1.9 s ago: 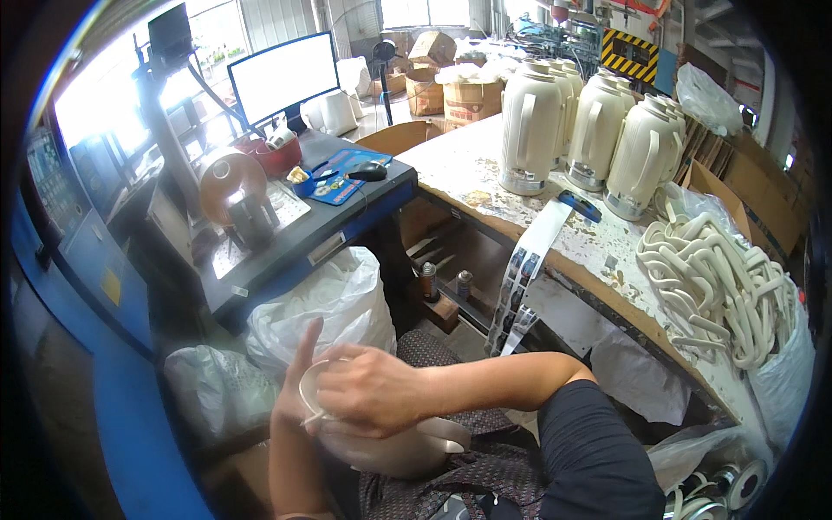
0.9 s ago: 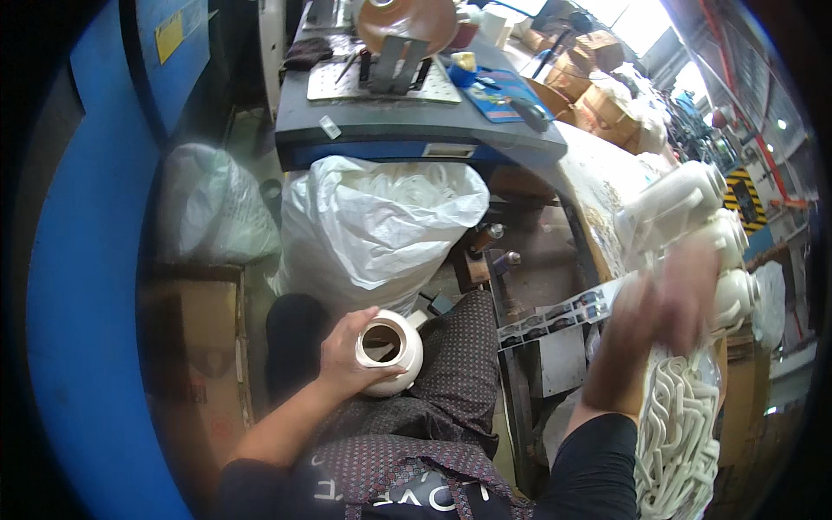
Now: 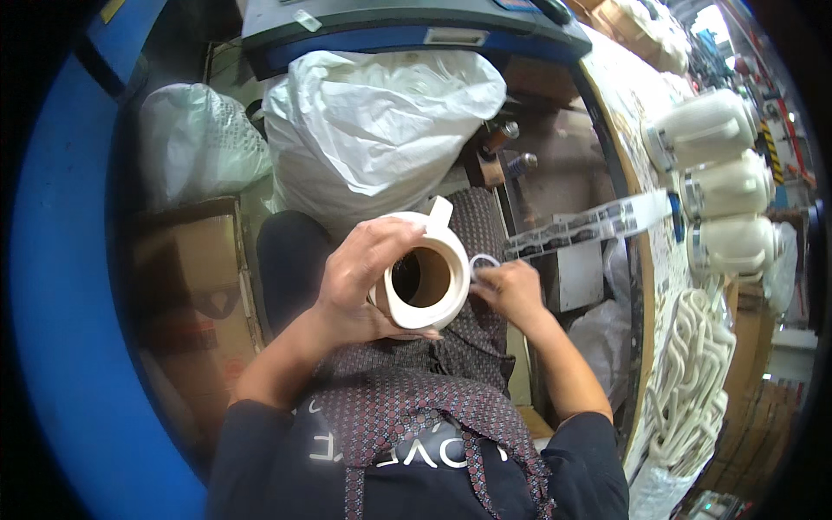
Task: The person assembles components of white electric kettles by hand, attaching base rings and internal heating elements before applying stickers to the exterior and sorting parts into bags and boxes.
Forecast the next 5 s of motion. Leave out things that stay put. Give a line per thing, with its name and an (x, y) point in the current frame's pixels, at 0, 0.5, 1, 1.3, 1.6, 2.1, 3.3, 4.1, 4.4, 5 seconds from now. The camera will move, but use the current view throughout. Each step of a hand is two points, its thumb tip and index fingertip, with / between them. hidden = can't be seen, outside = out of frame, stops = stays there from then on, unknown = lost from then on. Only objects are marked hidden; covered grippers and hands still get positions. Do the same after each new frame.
white kettle body: (421, 276) (440, 307) (448, 292) (386, 223) (627, 1) outside stops
white kettle body: outside outside outside outside outside outside (416, 307) (365, 245) (354, 255) (367, 231)
chrome and white base ring: hidden hidden hidden hidden hidden hidden hidden hidden (552, 504) (531, 247)
white gasket ring: (484, 270) (472, 313) (462, 289) hidden hidden hidden hidden hidden hidden hidden
left hand: (438, 332)/(424, 233) (486, 351)/(472, 255) (464, 321)/(432, 296) (286, 100)/(306, 107) outside (222, 18)/(216, 9) (234, 188)/(250, 158) (271, 162)/(289, 143) (223, 178)/(256, 164) (217, 224)/(252, 199)
right hand: (470, 291)/(482, 282) (481, 342)/(479, 329) (492, 353)/(490, 333) (503, 286)/(500, 251) (623, 70)/(616, 63) outside (493, 309)/(496, 287) (537, 485)/(540, 487) (561, 481)/(557, 485) (487, 311)/(589, 244)

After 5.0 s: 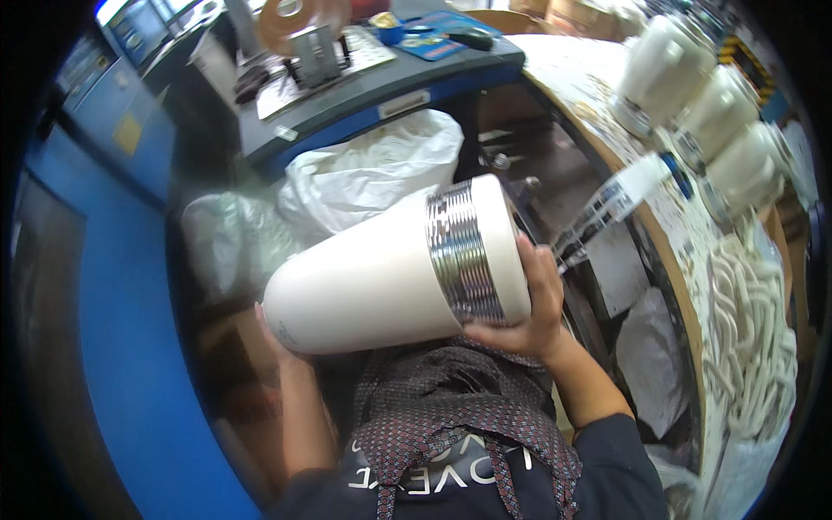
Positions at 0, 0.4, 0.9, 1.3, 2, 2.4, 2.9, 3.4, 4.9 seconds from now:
white kettle body: (364, 279) (392, 284) (432, 282) (427, 259) (377, 293) (364, 281) (386, 274) (426, 261) (444, 341)
chrome and white base ring: (478, 252) (523, 260) (540, 249) (544, 240) (504, 282) (507, 259) (521, 241) (527, 232) hidden
left hand: (262, 301)/(287, 278) (244, 311)/(262, 285) (262, 279)/(280, 257) (254, 288)/(274, 261) (275, 292)/(300, 273) (241, 304)/(263, 274) (237, 305)/(255, 280) (235, 295)/(251, 269) (424, 344)/(420, 306)
right hand: (467, 319)/(522, 230) (508, 266)/(518, 230) (523, 325)/(557, 249) (512, 314)/(567, 243) (483, 357)/(533, 299) (518, 262)/(510, 242) (534, 239)/(516, 234) (519, 219)/(504, 223) (482, 381)/(482, 320)

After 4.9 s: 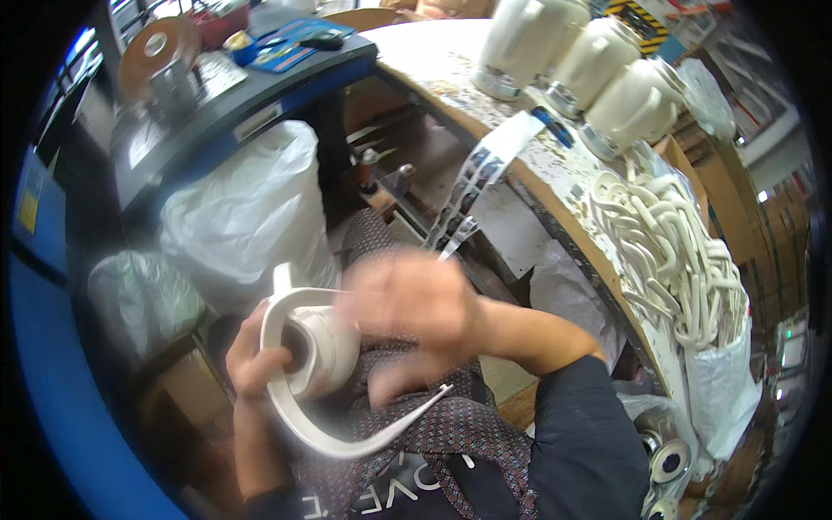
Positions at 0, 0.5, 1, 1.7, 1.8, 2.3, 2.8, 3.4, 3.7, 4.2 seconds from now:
white kettle body: (316, 348) (287, 346) (300, 353) (316, 335) (325, 337) (332, 343) (340, 347) (312, 321) (266, 371) (488, 67)
chrome and white base ring: hidden (296, 296) (277, 283) hidden hidden hidden hidden hidden hidden (390, 133)
white U-shaped carry handle: (289, 403) (299, 194) (249, 230) (255, 232) (260, 241) (262, 236) (259, 233) (266, 216) (185, 310) (560, 137)
left hand: (310, 356)/(296, 319) (305, 388)/(268, 390) (319, 456)/(276, 403) (269, 305)/(263, 274) (275, 303)/(269, 279) (278, 308)/(275, 283) (285, 327)/(269, 285) (268, 315)/(275, 296) (188, 288)/(199, 266) (290, 278)/(296, 273)
right hand: (368, 380)/(344, 319) (346, 238)/(350, 272) (304, 273)/(306, 279) (292, 315)/(291, 305) (299, 318)/(301, 310) (326, 330)/(320, 318) (337, 336)/(325, 329) (326, 336)/(312, 323) (310, 342)/(298, 291) (579, 99)/(560, 94)

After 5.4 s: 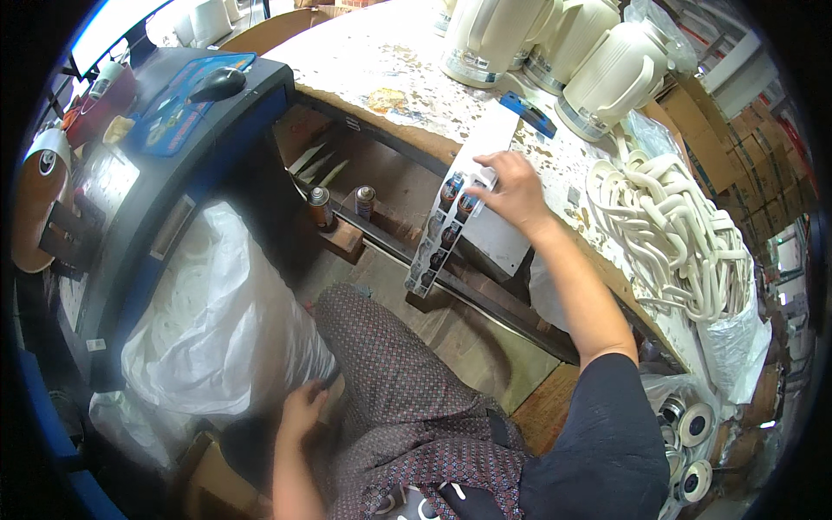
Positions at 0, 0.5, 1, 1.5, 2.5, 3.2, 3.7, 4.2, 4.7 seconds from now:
white kettle body: hidden hidden hidden outside (235, 507) (266, 516) (243, 452) (281, 413) (292, 428)
small printed sticker: (471, 188) (463, 169) hidden hidden (317, 407) (350, 396) (378, 386) (373, 453) (369, 476)
strip of stickers: (455, 201) (448, 197) (428, 233) (438, 226) (456, 213) stops
left hand: (325, 394)/(318, 382) (327, 391)/(318, 379) (330, 407)/(319, 394) (249, 479)/(239, 470) (239, 480)/(235, 496) (392, 509)/(402, 495) (371, 464)/(372, 450) (371, 482)/(358, 473) (370, 486)/(326, 475)
right hand: (471, 182)/(480, 159) (459, 169)/(466, 165) (449, 208)/(443, 203) (409, 356)/(394, 352) (331, 392)/(315, 385) (360, 407)/(364, 361) (387, 414)/(393, 349) (394, 429)/(393, 424) (389, 462)/(390, 459)

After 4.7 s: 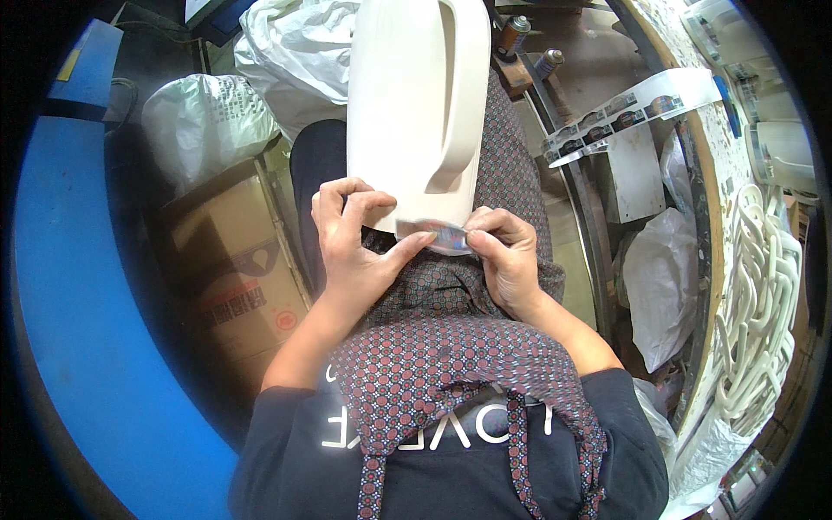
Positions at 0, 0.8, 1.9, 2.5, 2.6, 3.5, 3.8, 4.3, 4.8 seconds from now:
white kettle body: (419, 110) (419, 114) (496, 255) (421, 259) (246, 125) (376, 139) (390, 156) (380, 176) (437, 187)
white gasket ring: hidden hidden hidden hidden hidden hidden outside (503, 157) (552, 100)
small printed sticker: (435, 237) (434, 215) hidden hidden hidden hidden hidden hidden hidden
left hand: (432, 245)/(390, 205) (404, 216)/(390, 220) (297, 114)/outside (302, 240)/outside (335, 187)/outside (395, 190)/(359, 178) (390, 203)/(362, 192) (379, 242)/(308, 192) (476, 229)/(419, 85)
right hand: (467, 239)/(471, 236) (462, 215)/(463, 210) (276, 117)/(312, 45) (272, 262)/(312, 176) (258, 233)/(264, 125) outside outside (486, 146)/(511, 140) (538, 142)/(523, 102)

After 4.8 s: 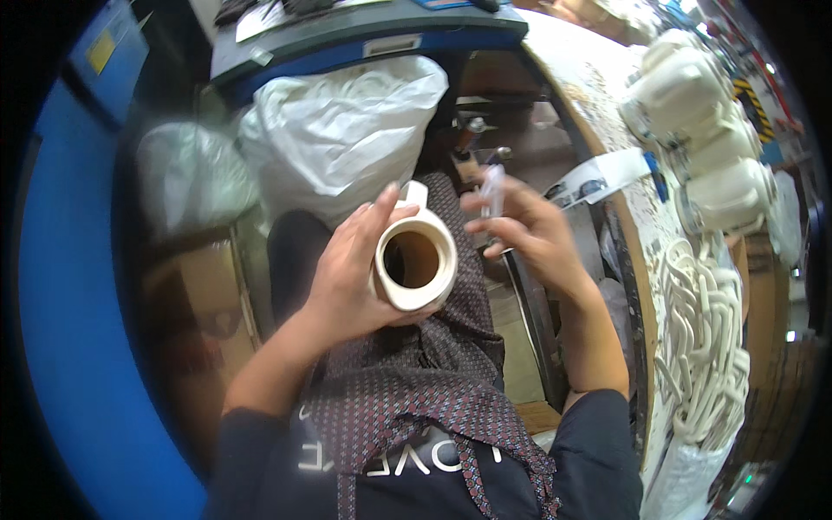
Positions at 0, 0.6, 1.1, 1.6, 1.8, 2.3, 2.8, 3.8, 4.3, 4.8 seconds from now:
white kettle body: (416, 260) (413, 268) (421, 272) (427, 275) (425, 270) (437, 277) (433, 306) (397, 263) (380, 65) outside
white gasket ring: (493, 201) (411, 268) (416, 266) (422, 273) (422, 267) (418, 275) (437, 298) (404, 250) hidden hidden
left hand: (433, 298)/(404, 194) (440, 298)/(379, 175) (440, 300)/(392, 182) (444, 299)/(427, 223) (441, 301)/(428, 215) (444, 306)/(441, 205) (440, 328)/(416, 161) (366, 289)/(390, 98) outside/(323, 2) outside
right hand: (481, 234)/(471, 203) (438, 280)/(421, 277) (440, 279)/(423, 275) (463, 293)/(437, 289) (460, 300)/(431, 283) (457, 311)/(450, 306) (455, 319)/(448, 283) (466, 216)/(424, 185) (503, 121)/(521, 91) outside

